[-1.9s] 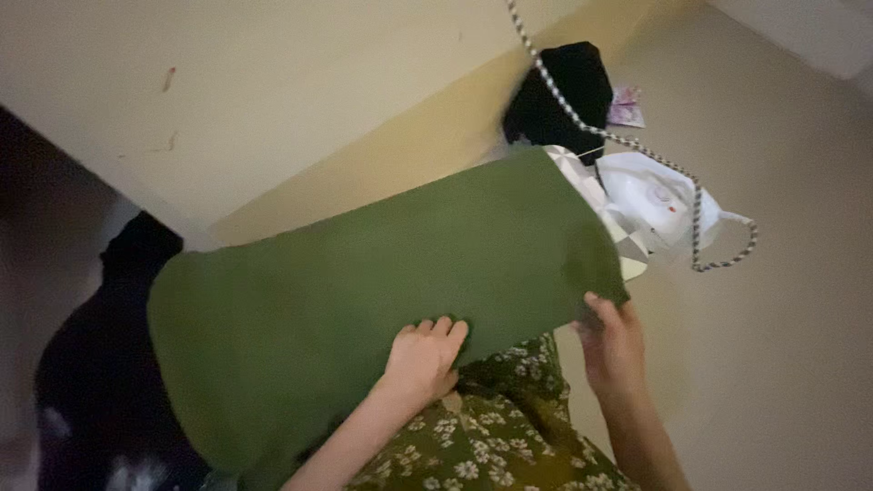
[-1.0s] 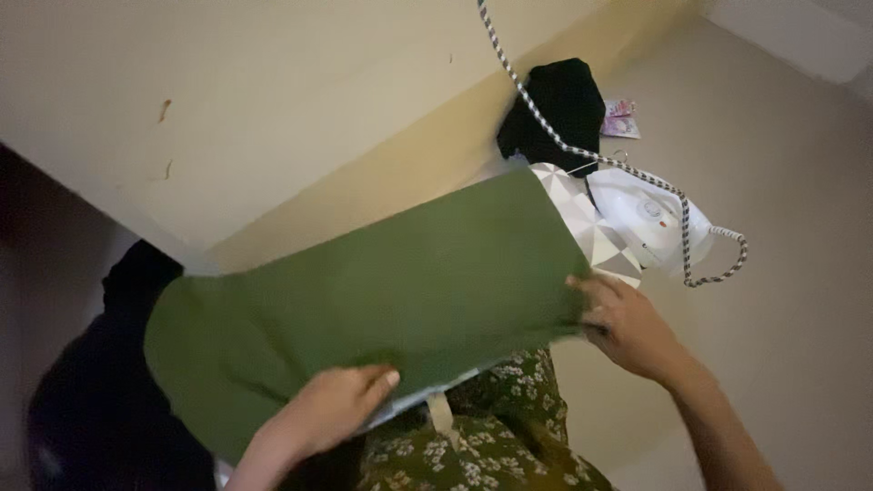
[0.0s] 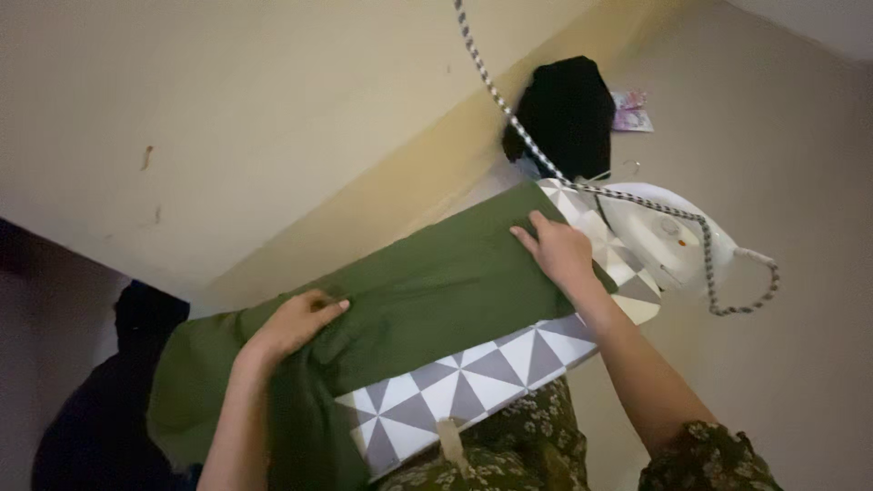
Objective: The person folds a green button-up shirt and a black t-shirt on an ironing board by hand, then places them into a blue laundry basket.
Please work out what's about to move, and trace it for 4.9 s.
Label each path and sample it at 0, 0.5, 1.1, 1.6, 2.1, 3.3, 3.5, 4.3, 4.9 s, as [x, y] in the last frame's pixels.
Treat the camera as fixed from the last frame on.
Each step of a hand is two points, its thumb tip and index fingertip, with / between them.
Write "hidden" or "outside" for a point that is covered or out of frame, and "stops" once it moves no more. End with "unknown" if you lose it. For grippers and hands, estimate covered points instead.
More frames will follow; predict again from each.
green shirt: [389, 321] [372, 337] [364, 351] [354, 357] [369, 364] [373, 325] [370, 326] [382, 329] [389, 328]
left hand: [345, 306]/[334, 306] [206, 388]/[228, 377] [181, 421]/[212, 412] [134, 422]/[175, 410] outside [378, 413]/[376, 393] [380, 423]/[376, 412] [411, 306]/[407, 301] [472, 404]/[462, 394]
right hand: [515, 230]/[535, 223] [342, 477]/[298, 473] [311, 235]/[316, 226] [350, 421]/[339, 385] [374, 481]/[370, 456] [560, 332]/[562, 326] [582, 331]/[581, 330] [559, 301]/[565, 276] [583, 295]/[593, 276]

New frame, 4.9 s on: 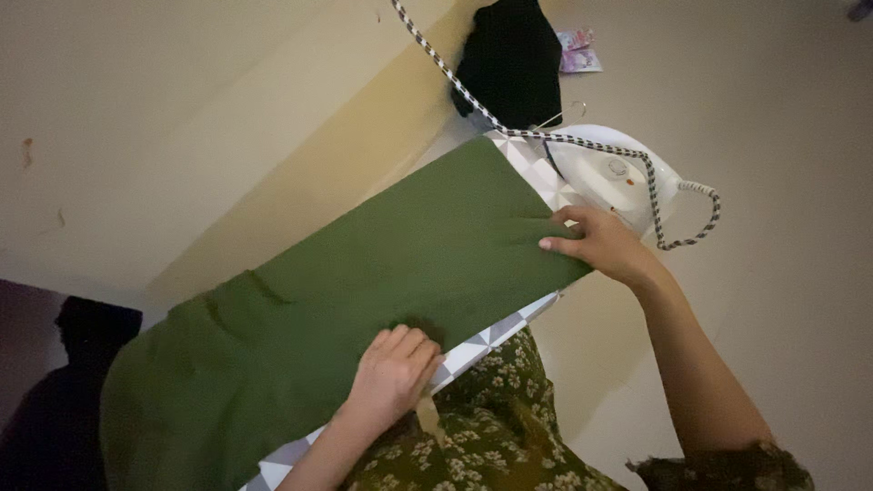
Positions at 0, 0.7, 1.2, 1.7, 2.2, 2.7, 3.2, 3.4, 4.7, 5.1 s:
green shirt: [348, 300] [341, 303] [331, 312] [335, 319] [346, 324] [340, 342] [356, 323] [341, 331] [356, 297] [351, 303]
left hand: [440, 365]/[430, 357] [445, 368]/[441, 360] [455, 352]/[452, 294] [426, 331]/[419, 292] [267, 403]/[232, 372] [244, 417]/[169, 396] [255, 370]/[207, 335] [268, 374]/[209, 332] [243, 375]/[219, 373] [350, 368]/[336, 330]
right hand: [543, 246]/[553, 225] [519, 238]/[541, 234] [501, 222]/[531, 207] [447, 271]/[450, 225] [283, 394]/[271, 329] [284, 378]/[281, 340] [259, 265]/[259, 268] [240, 266]/[226, 241] [493, 228]/[460, 227] [425, 246]/[419, 240]

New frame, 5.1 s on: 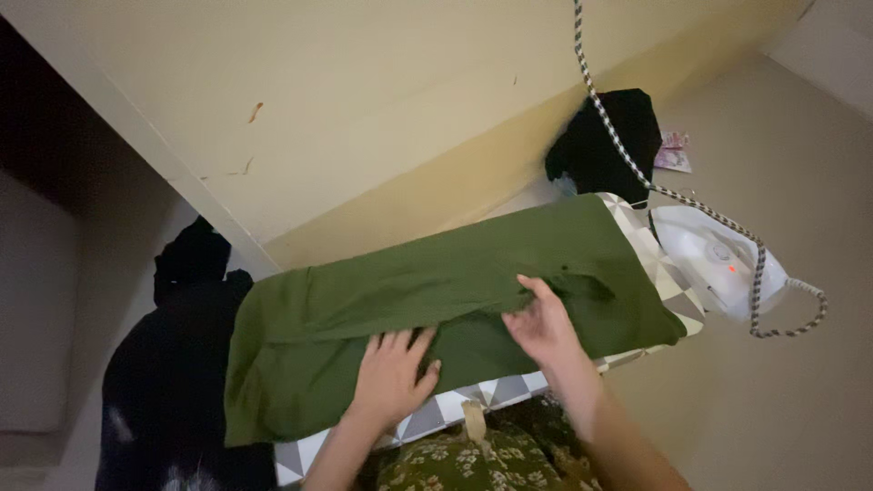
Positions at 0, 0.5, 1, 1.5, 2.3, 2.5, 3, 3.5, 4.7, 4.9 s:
green shirt: [450, 307] [461, 299] [450, 303] [443, 301] [446, 310] [439, 307] [451, 316] [451, 330] [439, 341] [445, 339]
left hand: [437, 363]/[432, 327] [435, 350]/[413, 318] [371, 321]/[374, 316] [378, 375]/[371, 378] [498, 376]/[496, 308] [492, 368]/[484, 309] [393, 369]/[383, 352] [338, 400]/[290, 401] [247, 451]/[241, 396] [246, 439]/[247, 418]
right hand: [529, 276]/[519, 271] [571, 314]/[591, 295] [617, 261]/[611, 256] [643, 312]/[696, 291] [622, 330]/[643, 287] [616, 336]/[654, 289] [474, 309]/[477, 275] [394, 291]/[414, 293] [366, 429]/[335, 375] [379, 416]/[337, 383]

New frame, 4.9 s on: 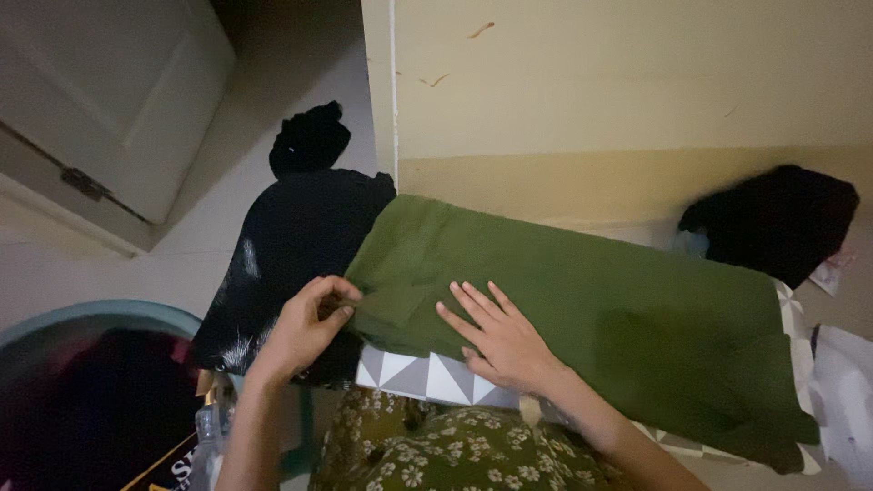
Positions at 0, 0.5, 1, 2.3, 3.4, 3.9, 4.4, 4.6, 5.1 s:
green shirt: [566, 316] [565, 307] [530, 286] [532, 285] [555, 278] [530, 272] [534, 295] [543, 288] [552, 292]
white clothes iron: [846, 396] [846, 396] [846, 396] [846, 396] [818, 361] [660, 316] [664, 349] [629, 326] [594, 290]
left hand: [350, 312]/[357, 294] [485, 312]/[490, 272] [479, 347]/[530, 316] [556, 324]/[572, 279] [692, 380]/[719, 328] [532, 306]/[532, 262] [514, 309]/[497, 257] [492, 293]/[485, 250] [457, 298]/[429, 255]
right hand: [465, 352]/[442, 305] [496, 321]/[508, 275] [658, 406]/[651, 337] [664, 328]/[696, 305] [835, 323]/[862, 332] [648, 291]/[689, 276] [650, 318]/[689, 318] [614, 306]/[652, 307] [567, 261]/[609, 259]

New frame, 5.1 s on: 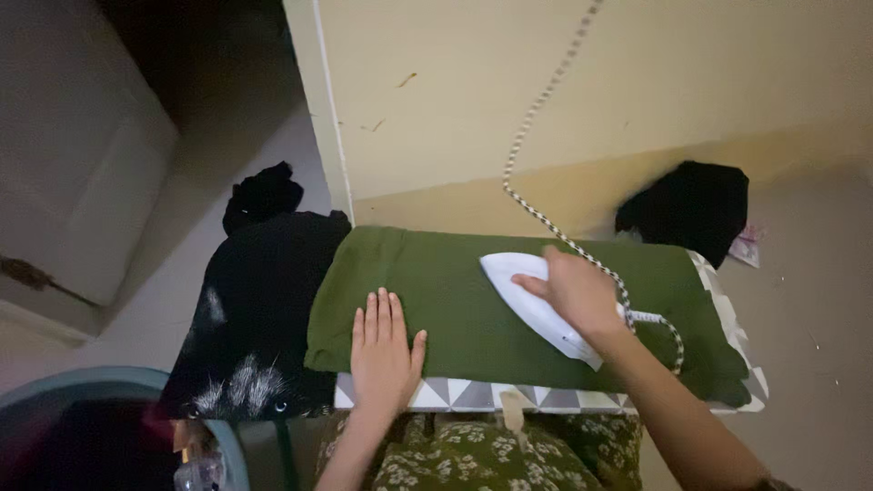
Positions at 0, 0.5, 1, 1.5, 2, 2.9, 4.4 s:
green shirt: [511, 311] [518, 298] [512, 302] [507, 299] [534, 302] [536, 316] [509, 317]
white clothes iron: [543, 303] [488, 346] [658, 347] [761, 306] [787, 335] [762, 343] [797, 346]
left hand: [420, 334]/[387, 297] [431, 285]/[436, 247] [562, 310]/[566, 274] [549, 307]/[541, 272] [619, 341]/[623, 309] [649, 371]/[665, 337] [458, 349]/[441, 325]
right hand: [513, 280]/[551, 272] [449, 363]/[476, 330] [631, 330]/[661, 317] [768, 278]/[784, 297] [791, 297]/[812, 323] [744, 304]/[774, 317] [506, 319]/[510, 291]

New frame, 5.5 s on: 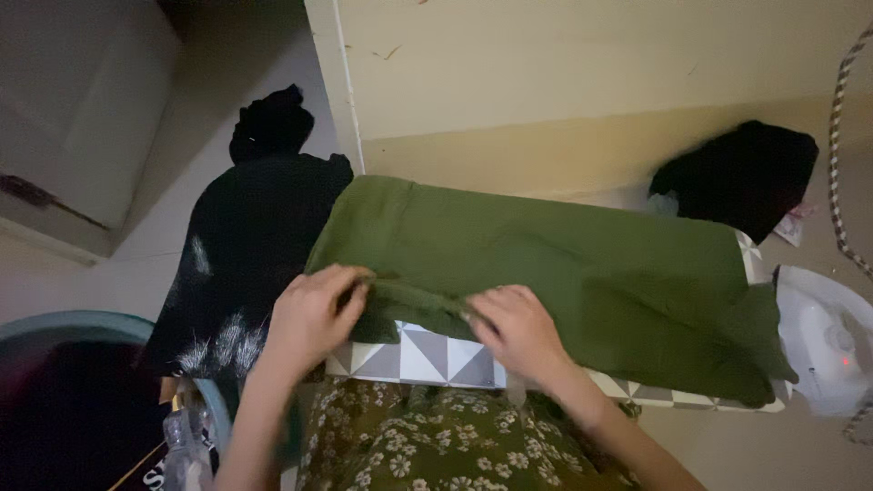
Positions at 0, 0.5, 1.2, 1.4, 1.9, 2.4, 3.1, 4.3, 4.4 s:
green shirt: [539, 280] [534, 281] [531, 275] [536, 276] [533, 272] [519, 267] [528, 266] [525, 269] [514, 267]
left hand: [362, 293]/[365, 279] [338, 277]/[338, 265] [358, 271]/[361, 251] [343, 282]/[353, 258] [509, 328]/[519, 307] [489, 299]/[445, 262] [405, 258]/[412, 263] [544, 290]/[550, 253] [548, 294]/[551, 250]
right hand: [467, 328]/[465, 307] [511, 331]/[482, 288] [567, 271]/[551, 226] [550, 313]/[515, 274] [567, 268]/[560, 227] [586, 280]/[602, 234] [578, 316]/[559, 285] [593, 326]/[598, 272] [619, 325]/[635, 269]

